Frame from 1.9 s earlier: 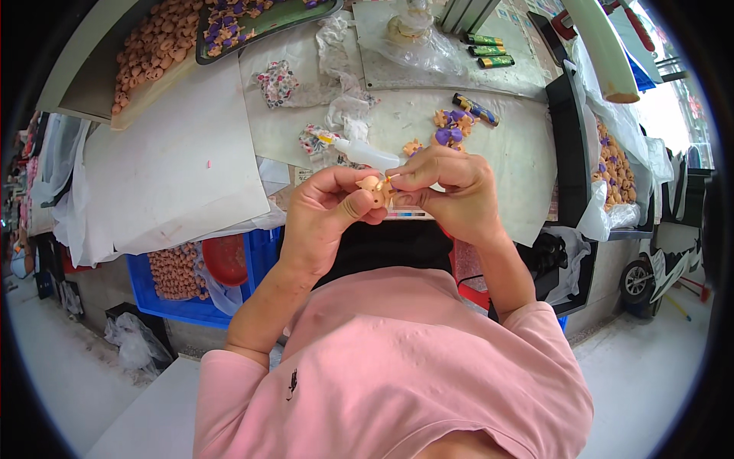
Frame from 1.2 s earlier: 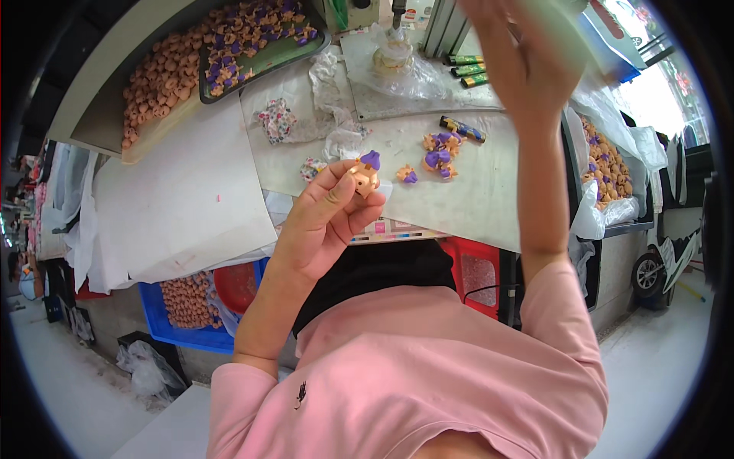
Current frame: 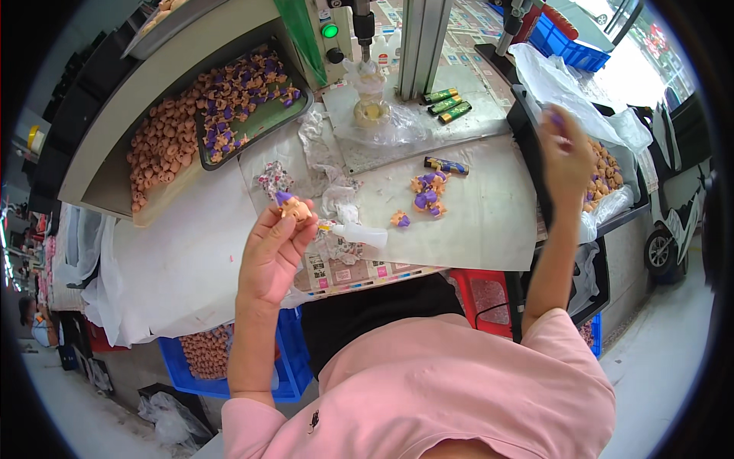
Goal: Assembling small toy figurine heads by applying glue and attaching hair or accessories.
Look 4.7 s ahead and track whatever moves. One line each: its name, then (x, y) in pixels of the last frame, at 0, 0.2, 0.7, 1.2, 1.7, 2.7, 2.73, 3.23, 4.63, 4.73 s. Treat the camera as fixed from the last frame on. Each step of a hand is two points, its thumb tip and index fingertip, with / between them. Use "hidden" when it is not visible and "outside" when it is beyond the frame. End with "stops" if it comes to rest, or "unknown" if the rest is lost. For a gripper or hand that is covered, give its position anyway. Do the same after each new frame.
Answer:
peach and purple toy figurine: (292, 208) (318, 159) (375, 109) (370, 118) hidden hidden hidden hidden hidden hidden
peach and purple toy figurine: (556, 122) (604, 179) hidden hidden hidden hidden hidden hidden hidden hidden
white glue bottle with yellow nozzle: (362, 234) (362, 234) (362, 234) (362, 234) (362, 234) (364, 241) (363, 241) (360, 252) (406, 250) (406, 250)
left hand: (288, 214)/(296, 199) (318, 164)/(325, 153) (383, 116)/(369, 111) (380, 124)/(370, 109) (291, 142)/(288, 126) (169, 156)/(155, 152) (166, 157)/(153, 153) (154, 157)/(151, 162) (340, 248)/(350, 225) (343, 249)/(354, 227)
right hand: (546, 127)/(551, 109) (599, 176)/(604, 163) (513, 140)/(510, 118) unknown

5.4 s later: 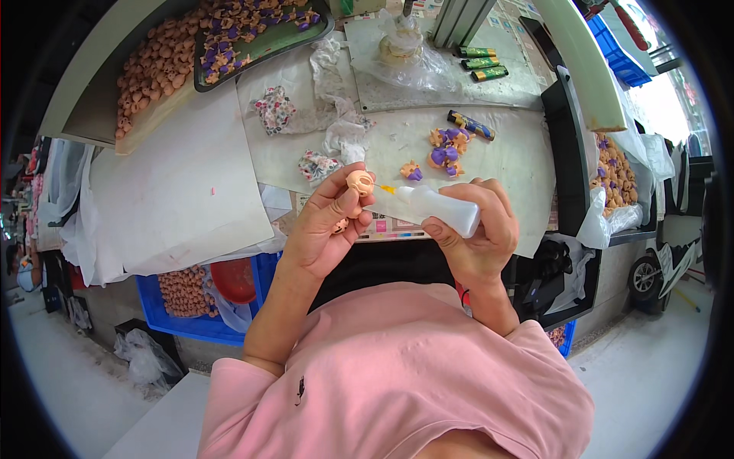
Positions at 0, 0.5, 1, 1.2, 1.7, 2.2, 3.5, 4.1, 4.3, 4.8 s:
white glue bottle with yellow nozzle: (436, 208) (437, 211) (440, 207) (439, 206) (394, 175) (377, 156) stops
peach toy heads: (360, 184) (361, 184) (361, 184) (360, 182) (321, 177) (321, 192) (390, 212) (380, 196) (363, 182) (304, 172)
purple toy body piece: hidden hidden hidden hidden hidden hidden (414, 209) (400, 184) (375, 165) (301, 148)
left hand: (349, 191)/(360, 166) (356, 200)/(355, 162) (356, 201)/(353, 161) (355, 200)/(354, 163) (315, 191)/(317, 160) (309, 203)/(317, 172) (388, 218)/(392, 198) (364, 197)/(378, 186) (346, 183)/(363, 167) (289, 174)/(308, 156)
right hand: (417, 227)/(448, 193) (417, 232)/(447, 194) (421, 225)/(450, 193) (420, 222)/(449, 190) (389, 182)/(410, 161) (449, 152)/(448, 134) (414, 222)/(412, 196) (420, 179)/(415, 143) outside outside

